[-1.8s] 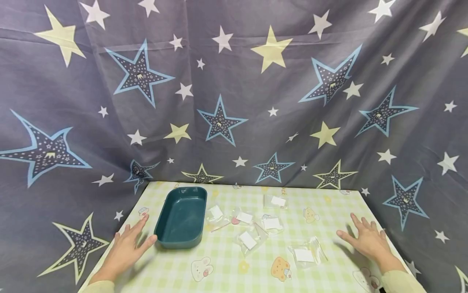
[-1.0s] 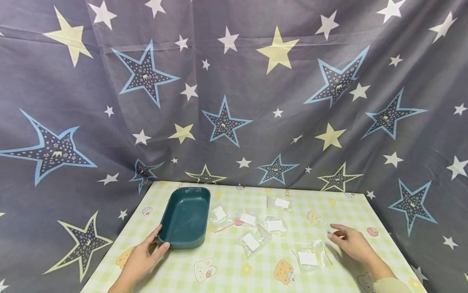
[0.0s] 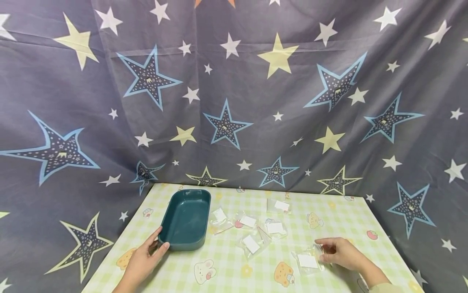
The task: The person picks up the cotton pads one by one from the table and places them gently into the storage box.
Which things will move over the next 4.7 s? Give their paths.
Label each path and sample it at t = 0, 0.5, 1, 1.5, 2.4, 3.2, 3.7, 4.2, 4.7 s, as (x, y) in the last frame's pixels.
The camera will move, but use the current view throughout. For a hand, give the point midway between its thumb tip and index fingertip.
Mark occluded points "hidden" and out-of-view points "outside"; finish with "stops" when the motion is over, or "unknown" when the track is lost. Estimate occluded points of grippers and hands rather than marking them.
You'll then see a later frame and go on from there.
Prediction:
cotton pad in clear bag: (309, 260) (309, 260) (310, 260) (313, 263) (312, 258) (312, 253) (311, 250) (310, 246) (302, 228)
right hand: (310, 248) (309, 250) (310, 251) (311, 249) (312, 247) (315, 244) (315, 240) (312, 236) (307, 221)

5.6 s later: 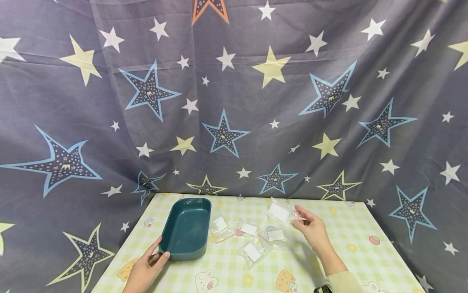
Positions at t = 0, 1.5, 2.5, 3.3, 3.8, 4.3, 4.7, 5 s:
cotton pad in clear bag: (282, 213) (235, 209) (211, 221) (201, 231) (196, 234) (193, 235) stops
right hand: (287, 212) (240, 208) (218, 219) (205, 225) (199, 227) (195, 228) stops

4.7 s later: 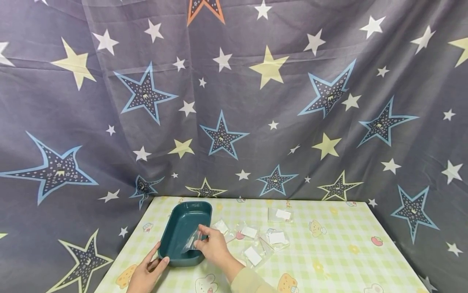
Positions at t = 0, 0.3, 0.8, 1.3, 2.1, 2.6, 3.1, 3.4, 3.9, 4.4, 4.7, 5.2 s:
cotton pad in clear bag: (192, 240) (193, 241) (192, 241) (184, 247) (182, 251) stops
right hand: (192, 232) (191, 233) (187, 235) (185, 241) (180, 248) (187, 244) (198, 238) (206, 237) (224, 236) (236, 235) (242, 239) (250, 248)

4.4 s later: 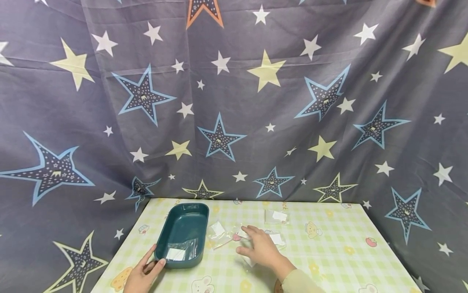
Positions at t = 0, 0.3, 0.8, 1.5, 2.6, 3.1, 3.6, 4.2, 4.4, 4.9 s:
cotton pad in clear bag: (249, 260) (249, 260) (249, 260) (250, 256) (239, 263) (239, 262) (240, 252) (245, 239) (247, 235) (246, 227)
right hand: (234, 236) (239, 240) (247, 249) (250, 248) (238, 249) (240, 252) (244, 244) (247, 229) (247, 224) (245, 218)

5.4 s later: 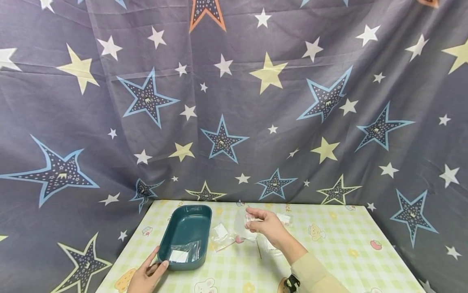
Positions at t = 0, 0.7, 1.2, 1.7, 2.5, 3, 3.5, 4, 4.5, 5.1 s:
cotton pad in clear bag: (242, 222) (229, 217) (216, 217) (207, 220) (198, 226) (199, 233) (201, 235) (202, 236) (198, 238) (189, 243)
right hand: (241, 215) (227, 211) (215, 210) (205, 211) (195, 219) (196, 224) (198, 226) (199, 227) (195, 229) (193, 231)

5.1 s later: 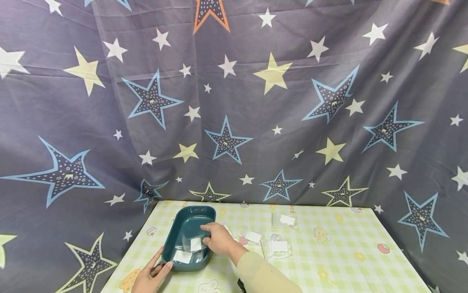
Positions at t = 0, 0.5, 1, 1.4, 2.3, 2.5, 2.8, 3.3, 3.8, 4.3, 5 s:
right hand: (197, 232) (197, 233) (198, 233) (208, 235) (241, 231) (250, 234) (262, 234) (281, 239) (278, 242) stops

